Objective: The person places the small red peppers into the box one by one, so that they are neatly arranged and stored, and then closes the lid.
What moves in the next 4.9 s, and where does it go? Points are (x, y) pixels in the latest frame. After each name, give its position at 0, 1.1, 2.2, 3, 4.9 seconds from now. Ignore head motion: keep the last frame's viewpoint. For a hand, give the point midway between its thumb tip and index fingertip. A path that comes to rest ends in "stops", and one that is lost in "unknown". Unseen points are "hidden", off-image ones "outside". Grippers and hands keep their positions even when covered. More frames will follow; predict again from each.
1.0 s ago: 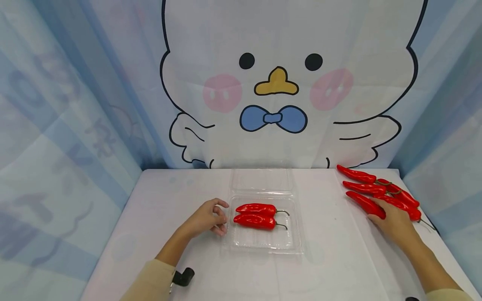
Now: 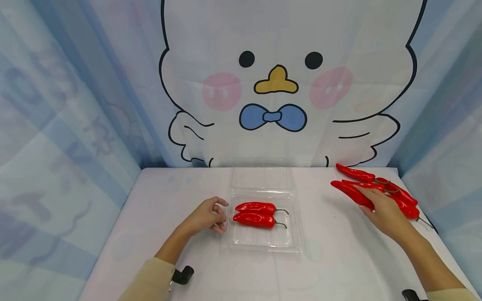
small red pepper: (355, 194) (334, 189) (300, 195) (274, 208) (256, 226)
right hand: (356, 199) (337, 194) (304, 199) (280, 211) (262, 227)

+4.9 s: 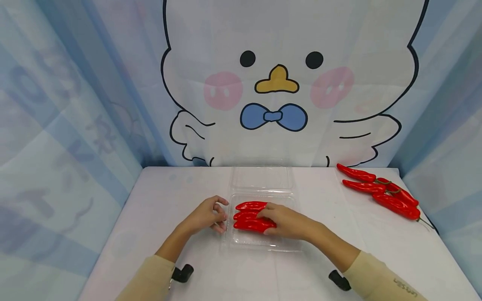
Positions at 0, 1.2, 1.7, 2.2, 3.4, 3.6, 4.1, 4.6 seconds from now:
right hand: (262, 226) (261, 230) (262, 230) (262, 230) (273, 224) (282, 216) (311, 202) (341, 200)

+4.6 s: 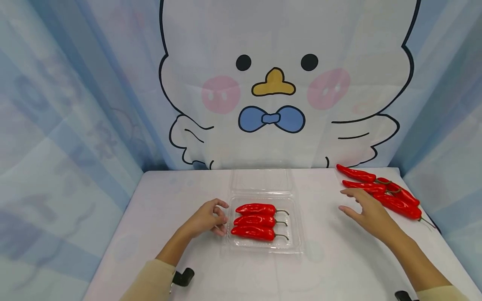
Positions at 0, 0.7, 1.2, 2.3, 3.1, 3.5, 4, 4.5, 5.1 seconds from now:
small red pepper: (398, 207) (396, 205) (395, 202) (393, 206) (392, 208) (392, 209) (391, 210) (380, 204) (356, 201)
right hand: (340, 201) (370, 200) (390, 202) (398, 210) (396, 211) (396, 212) (394, 213) (383, 208) (359, 205)

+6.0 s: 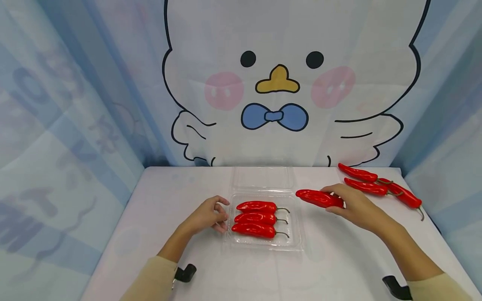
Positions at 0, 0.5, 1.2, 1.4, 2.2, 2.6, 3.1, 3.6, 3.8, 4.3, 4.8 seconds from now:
small red pepper: (320, 198) (304, 201) (280, 215) (274, 219) (262, 231) (259, 233) (257, 236) stops
right hand: (325, 202) (308, 205) (285, 217) (279, 220) (267, 231) (264, 234) stops

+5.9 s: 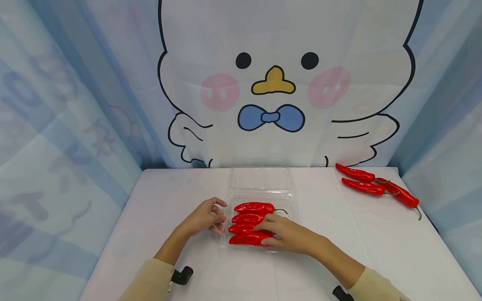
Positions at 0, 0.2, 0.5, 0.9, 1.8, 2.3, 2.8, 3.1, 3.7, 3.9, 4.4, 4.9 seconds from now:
right hand: (259, 238) (261, 236) (269, 228) (296, 206) (347, 190) (359, 188) (366, 189) (364, 188) (361, 191) stops

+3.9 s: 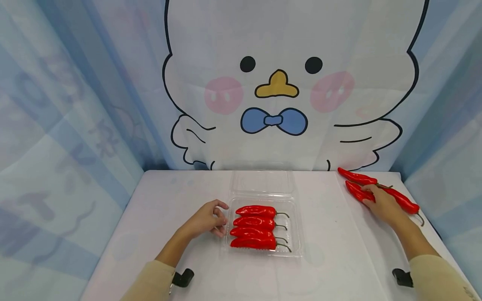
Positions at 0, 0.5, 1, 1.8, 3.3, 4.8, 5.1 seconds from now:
small red pepper: (362, 194) (361, 194) (360, 195) (360, 196) (334, 193) (285, 195) (277, 198)
right hand: (361, 196) (363, 197) (362, 198) (362, 199) (335, 195) (289, 196) (281, 198)

